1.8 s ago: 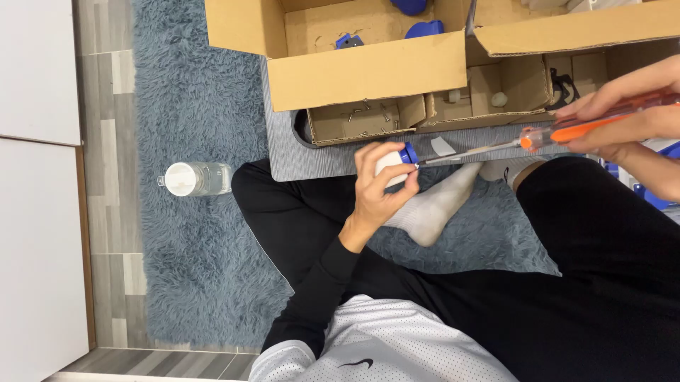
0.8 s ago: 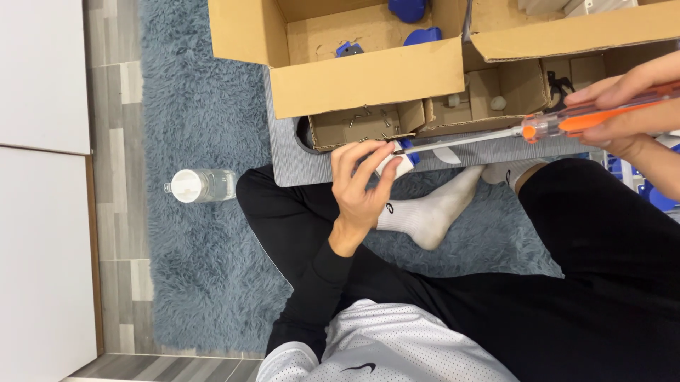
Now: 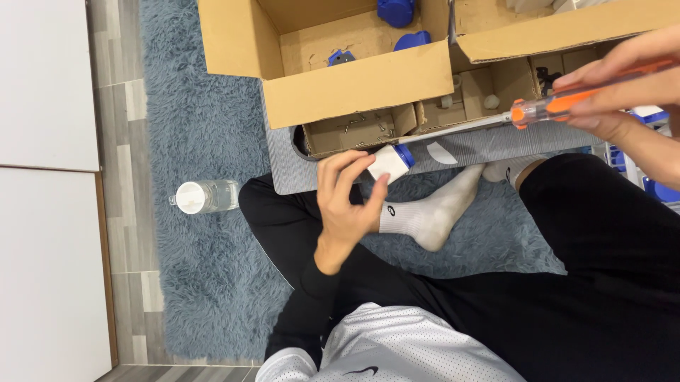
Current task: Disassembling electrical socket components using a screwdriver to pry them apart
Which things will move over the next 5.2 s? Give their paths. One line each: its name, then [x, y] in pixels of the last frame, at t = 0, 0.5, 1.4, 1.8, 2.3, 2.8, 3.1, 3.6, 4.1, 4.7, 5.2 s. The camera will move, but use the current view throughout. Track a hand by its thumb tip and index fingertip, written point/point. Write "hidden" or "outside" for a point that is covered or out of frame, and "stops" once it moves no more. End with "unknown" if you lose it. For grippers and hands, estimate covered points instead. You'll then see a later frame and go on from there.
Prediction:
orange-handled screwdriver: [527, 114] [516, 130] [498, 153] [499, 151] [500, 148] [505, 150] [503, 147] [506, 155] [501, 148] stops
white socket housing: [387, 166] [385, 175] [385, 184] [391, 184] [391, 186] [391, 186] [392, 186] [390, 187] [388, 182] stops
left hand: [385, 177]/[372, 158] [400, 187]/[376, 157] [420, 190]/[387, 167] [415, 187]/[397, 167] [414, 186]/[396, 166] [412, 186]/[398, 165] [413, 186]/[399, 166] [409, 187]/[398, 167] stops
right hand: [576, 122]/[576, 117] [568, 128]/[575, 91] [535, 157]/[541, 129] [534, 155]/[539, 129] [535, 150]/[541, 122] [533, 142]/[544, 117] [538, 149]/[536, 127] [538, 134]/[540, 123] [531, 176]/[525, 125] [552, 154]/[531, 142] [549, 154]/[533, 141]

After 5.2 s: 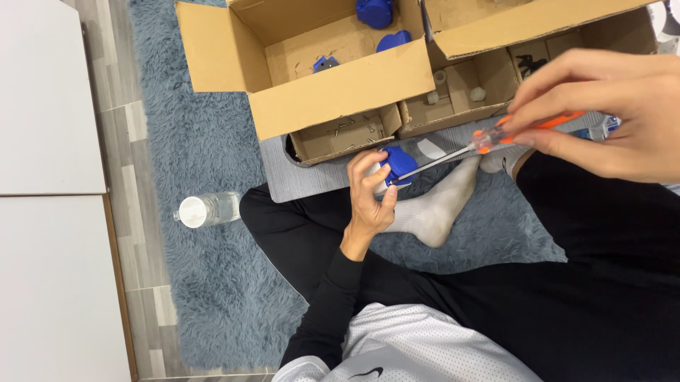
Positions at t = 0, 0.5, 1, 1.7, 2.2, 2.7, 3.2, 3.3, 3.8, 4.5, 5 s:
orange-handled screwdriver: [488, 140] [490, 144] [491, 144] [498, 142] [500, 144] [497, 147] [498, 147] [496, 151] [491, 144] [483, 161] [468, 169]
left hand: [397, 184]/[391, 169] [396, 185]/[390, 169] [396, 185]/[390, 170] [401, 185]/[395, 171] [403, 188]/[396, 172] [400, 184]/[393, 169] [399, 184]/[393, 168] [399, 184]/[393, 168] [397, 182]/[394, 168] [397, 186]/[390, 184] [390, 187]/[383, 184]
right hand: [533, 141]/[515, 128] [525, 138]/[514, 127] [520, 128]/[517, 118] [531, 141]/[516, 111] [531, 144]/[520, 125] [531, 148]/[519, 134] [523, 132]/[520, 116] [526, 137]/[519, 126] [522, 168]/[503, 127] [528, 177]/[509, 179] [531, 184]/[509, 196]

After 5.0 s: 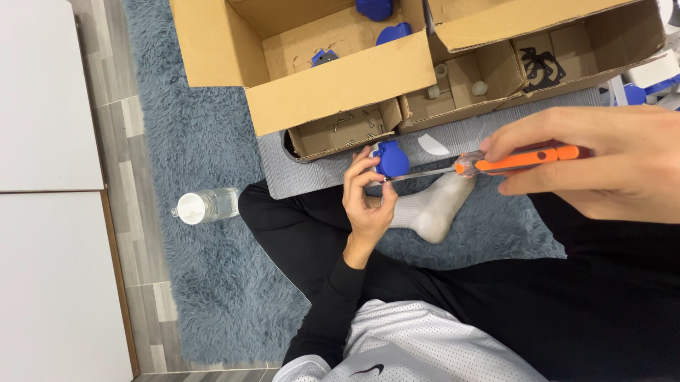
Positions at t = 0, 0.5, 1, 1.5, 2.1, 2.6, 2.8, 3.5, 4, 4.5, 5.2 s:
orange-handled screwdriver: [471, 164] [462, 165] [487, 153] [488, 139] [489, 129] [501, 123] stops
blue socket with flip lid and black core: [391, 160] [386, 160] [386, 160] [386, 160] [388, 170] [374, 176] [380, 182] [367, 194] [380, 203] stops
white socket housing: [377, 164] [385, 168] [385, 168] [385, 168] [396, 176] [393, 165] [403, 172] [398, 164] stops
left hand: [390, 183]/[383, 179] [380, 181]/[374, 178] [337, 148]/[326, 152] [411, 183]/[391, 153] [407, 183]/[394, 149] [397, 189]/[384, 162] [405, 194]/[390, 171] [391, 208]/[355, 194] [397, 223]/[363, 201] stops
right hand: [535, 180]/[513, 192] [523, 177]/[501, 184] [506, 157]/[507, 94] [516, 150]/[462, 134] [451, 145]/[439, 148] [437, 170]/[430, 143] [416, 194]/[393, 150] [417, 188]/[414, 144] [419, 182]/[424, 139] [415, 181]/[429, 141] [394, 190]/[378, 185]

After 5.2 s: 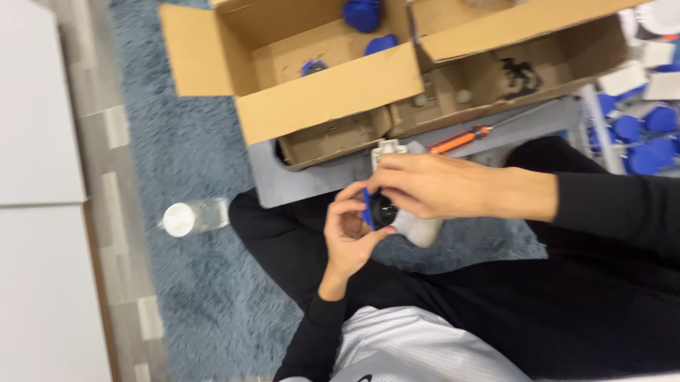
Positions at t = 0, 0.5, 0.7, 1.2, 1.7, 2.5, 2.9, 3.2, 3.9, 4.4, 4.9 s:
orange-handled screwdriver: [490, 129] [490, 129] [490, 129] [486, 138] [494, 135] [484, 116] [441, 175] [444, 174] [443, 186] [450, 173] [449, 176]
blue socket with flip lid and black core: [378, 208] [332, 196] [335, 198] [329, 206] [326, 209] [311, 209] [317, 212] [318, 213] [323, 213] [306, 208] [326, 206]
black rubber gasket: [375, 205] [519, 96] [563, 64] [520, 76] [520, 76] hidden hidden hidden hidden hidden hidden
left hand: [394, 228]/[363, 207] [353, 215]/[313, 198] [353, 217]/[315, 199] [326, 219]/[313, 196] [302, 216]/[318, 189] [287, 211]/[305, 188] [292, 213]/[310, 189] [297, 212]/[314, 190] [304, 202]/[324, 194] [286, 203]/[302, 186] [301, 195]/[325, 185]
right hand: [391, 195]/[375, 191] [530, 106]/[513, 91] [605, 55]/[602, 39] [458, 175]/[448, 158] [452, 144]/[445, 147] [524, 139]/[455, 105] [466, 184]/[417, 170] [467, 185]/[419, 176] [455, 206]/[405, 196] [467, 180]/[419, 169] [478, 176]/[418, 178]

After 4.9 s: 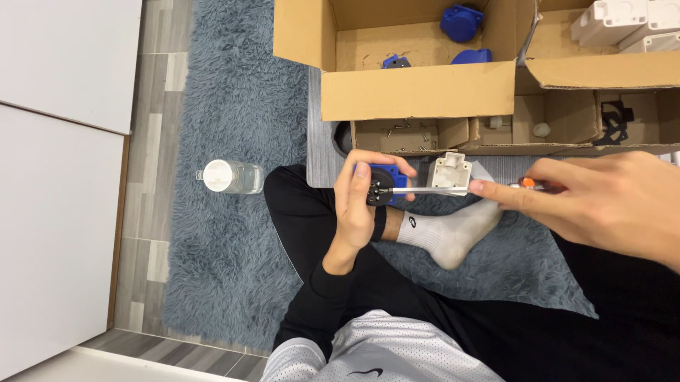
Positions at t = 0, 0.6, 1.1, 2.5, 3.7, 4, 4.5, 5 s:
orange-handled screwdriver: [514, 190] [500, 196] [501, 195] [514, 193] [517, 191] [535, 135] [486, 221] [499, 206]
blue socket with flip lid and black core: [384, 185] [377, 182] [376, 180] [435, 171] [492, 187] [512, 189] [501, 195] [507, 163]
left hand: [364, 166]/[389, 164] [350, 167]/[371, 160] [343, 165]/[368, 157] [412, 192]/[419, 151] [412, 169]/[453, 168] [425, 166]/[471, 174] [422, 182]/[460, 169] [448, 191]/[435, 141]
right hand: [539, 199]/[481, 184] [507, 213]/[460, 187] [519, 214]/[464, 187] [499, 202]/[525, 193] [483, 217]/[463, 168] [508, 139]/[486, 164] [485, 227]/[459, 163] [481, 216]/[474, 135]

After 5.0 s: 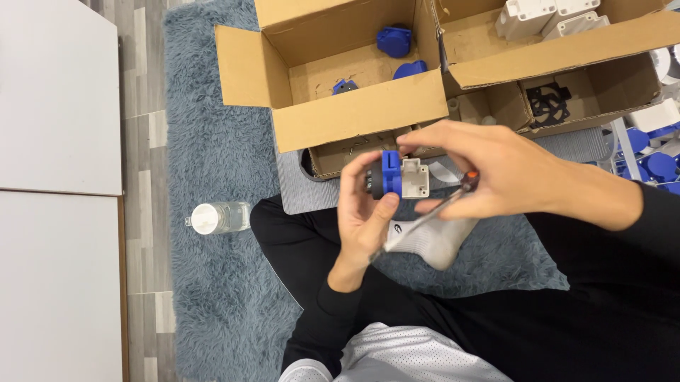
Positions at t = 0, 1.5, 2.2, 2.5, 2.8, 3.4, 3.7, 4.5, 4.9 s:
orange-handled screwdriver: [444, 204] [454, 143] [432, 150] [434, 202] [439, 199] [460, 144] [459, 147] [459, 154] [461, 161]
blue socket with flip lid and black core: [385, 176] [401, 174] [389, 97] [389, 23] [391, 64] stops
white socket housing: [414, 179] [414, 179] [414, 179] [414, 179] [414, 179] [414, 179] [408, 178] [399, 192] [394, 195]
left hand: [398, 197]/[377, 154] [405, 201]/[377, 147] [383, 120]/[357, 79] [393, 61]/[374, 22] [385, 58]/[371, 21] [415, 194]/[393, 168] [430, 198]/[399, 171] [388, 215]/[382, 170] [370, 215]/[392, 175]
right hand: [432, 215]/[405, 143] [434, 175]/[413, 145] [436, 179]/[436, 171] [427, 219]/[467, 212] [430, 216]/[475, 209] [436, 154]/[461, 167] [440, 157]/[456, 167] [433, 164]/[425, 154] [433, 176]/[413, 157]

